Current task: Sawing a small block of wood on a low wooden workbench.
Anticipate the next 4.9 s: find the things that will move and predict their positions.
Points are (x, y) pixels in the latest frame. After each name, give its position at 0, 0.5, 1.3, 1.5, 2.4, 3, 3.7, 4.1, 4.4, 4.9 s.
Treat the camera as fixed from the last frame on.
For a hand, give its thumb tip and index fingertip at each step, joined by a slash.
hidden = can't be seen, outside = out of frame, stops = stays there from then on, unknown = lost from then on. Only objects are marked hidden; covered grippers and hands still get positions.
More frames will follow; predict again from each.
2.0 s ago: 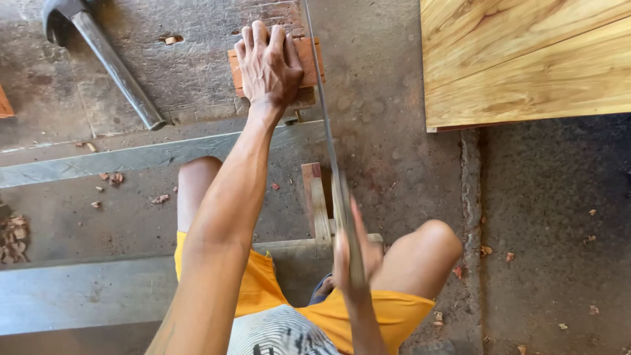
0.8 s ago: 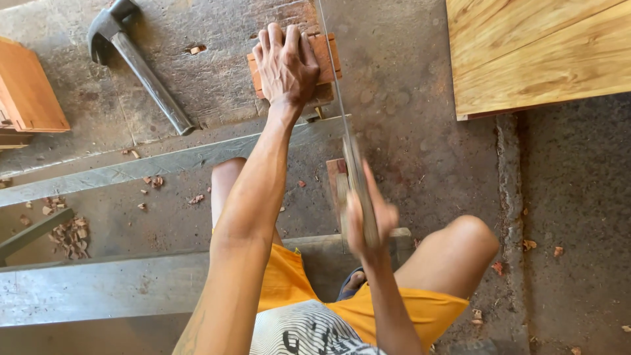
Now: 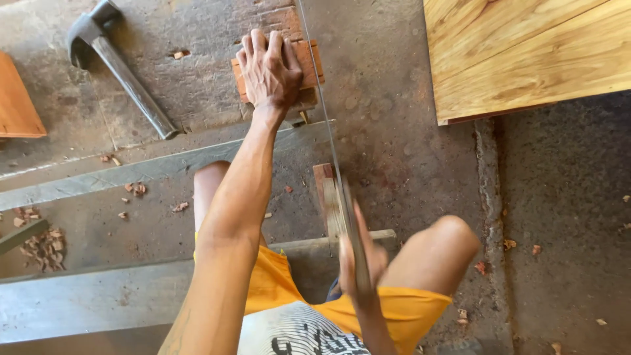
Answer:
hand saw with wooden handle: (336, 166) (325, 118) (347, 221) (315, 81) (344, 203) (342, 190) (348, 220) (322, 112) (337, 169) (350, 217)
right hand: (344, 239)/(359, 208) (335, 189)/(347, 159) (358, 305)/(370, 276) (330, 164)/(340, 131) (358, 269)/(364, 237) (351, 258)/(362, 224) (351, 242)/(360, 219) (337, 193)/(348, 161) (349, 236)/(357, 211) (352, 260)/(361, 233)

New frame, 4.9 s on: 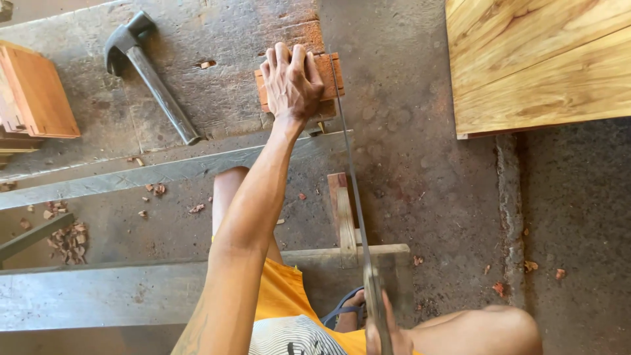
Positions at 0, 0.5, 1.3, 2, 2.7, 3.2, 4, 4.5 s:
hand saw with wooden handle: (363, 232) (363, 233) (352, 157) (350, 109) (356, 173) (348, 121) (371, 246) (364, 204)
right hand: (363, 277)/(374, 249) (366, 242)/(379, 216) (356, 229)/(370, 201) (353, 176)/(366, 148) (363, 240)/(377, 213) (357, 194)/(369, 163) (388, 324)/(394, 297) (367, 242)/(380, 211)

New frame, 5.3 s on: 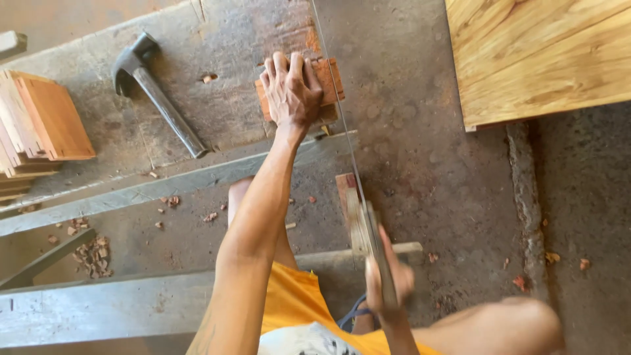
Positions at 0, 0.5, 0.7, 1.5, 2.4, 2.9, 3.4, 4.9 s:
hand saw with wooden handle: (361, 189) (375, 244) (356, 168) (342, 108) (341, 76) hidden hidden (335, 60)
left hand: (309, 62)/(302, 67) (312, 66)/(304, 71) (310, 67)/(302, 70) (311, 67)/(303, 71) (310, 66)/(304, 71) (318, 79)/(310, 73) (310, 77)/(303, 76) (313, 71)/(307, 73)
right hand: (373, 259)/(383, 234) (392, 332)/(401, 300) (369, 236)/(380, 205) (353, 179)/(365, 147) (348, 160)/(367, 125) unknown

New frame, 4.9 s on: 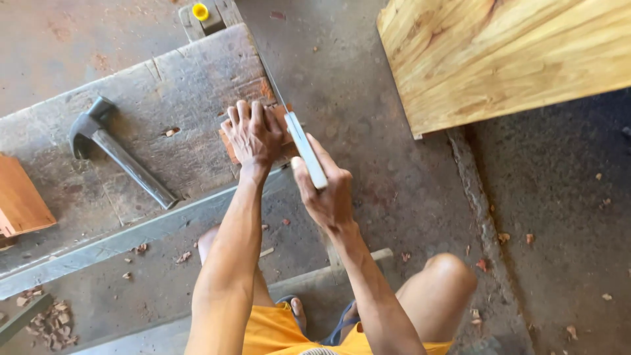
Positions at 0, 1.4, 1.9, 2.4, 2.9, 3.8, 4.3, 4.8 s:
hand saw with wooden handle: (287, 110) (318, 181) (327, 212) (292, 121) (289, 117) (341, 169) (372, 221) (392, 254)
small reddish wood block: (259, 133) (264, 133) (263, 134) (262, 137) (260, 139) (266, 136) (265, 141) (267, 150)
left hand: (268, 114)/(263, 116) (270, 115)/(264, 116) (269, 115)/(263, 117) (270, 118)/(264, 120) (270, 115)/(264, 119) (271, 116)/(265, 117) (277, 127)/(268, 122) (291, 151)/(292, 117)
right hand: (303, 168)/(312, 139) (343, 275)/(355, 239) (355, 297)/(369, 267) (303, 183)/(315, 149) (301, 180)/(315, 147) (370, 280)/(400, 242) unknown

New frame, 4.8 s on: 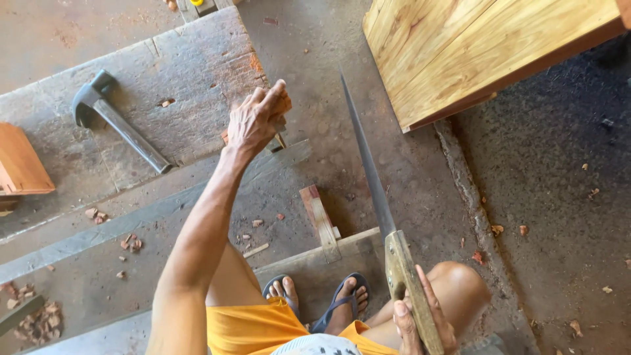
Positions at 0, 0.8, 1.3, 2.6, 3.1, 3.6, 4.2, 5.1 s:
hand saw with wooden handle: (383, 209) (372, 213) (370, 221) (336, 205) (335, 219) (293, 117) (307, 157) (330, 203)
small reddish wood block: (258, 116) (259, 121) (259, 116) (255, 111) (253, 108) (249, 105) stops
left hand: (282, 119)/(281, 83) (282, 122)/(276, 95) (274, 113)/(264, 88) (272, 125)/(254, 80) (261, 121)/(252, 79) (268, 126)/(250, 79) (260, 120)/(251, 75) (269, 120)/(254, 72)
right hand: (397, 340)/(420, 306) (390, 306)/(409, 278) (391, 308)/(409, 279) (371, 285)/(381, 248) (374, 317)/(384, 277) (307, 166)/(316, 140) (325, 214)/(333, 182) (378, 305)/(381, 267)

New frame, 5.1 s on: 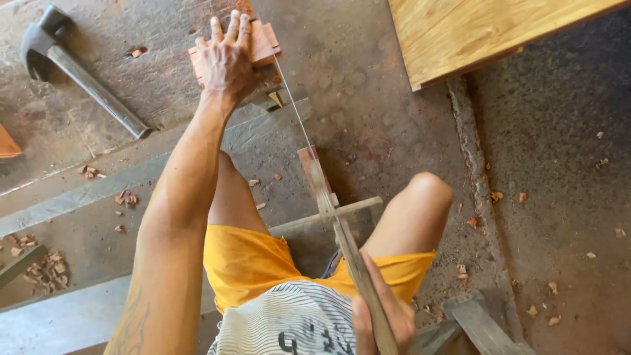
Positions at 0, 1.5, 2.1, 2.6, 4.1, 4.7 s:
hand saw with wooden handle: (323, 182) (293, 104) (295, 95) (293, 88) (317, 162) (315, 150)
left hand: (261, 76)/(243, 15) (261, 72)/(241, 15) (262, 69)/(246, 25) (262, 79)/(248, 26) (249, 78)/(243, 36) (246, 75)/(243, 40)
right hand: (368, 297)/(374, 258) (316, 174)/(322, 143) (319, 162)/(326, 133) (310, 144)/(317, 116) (352, 265)/(362, 239) (336, 233)/(338, 213)

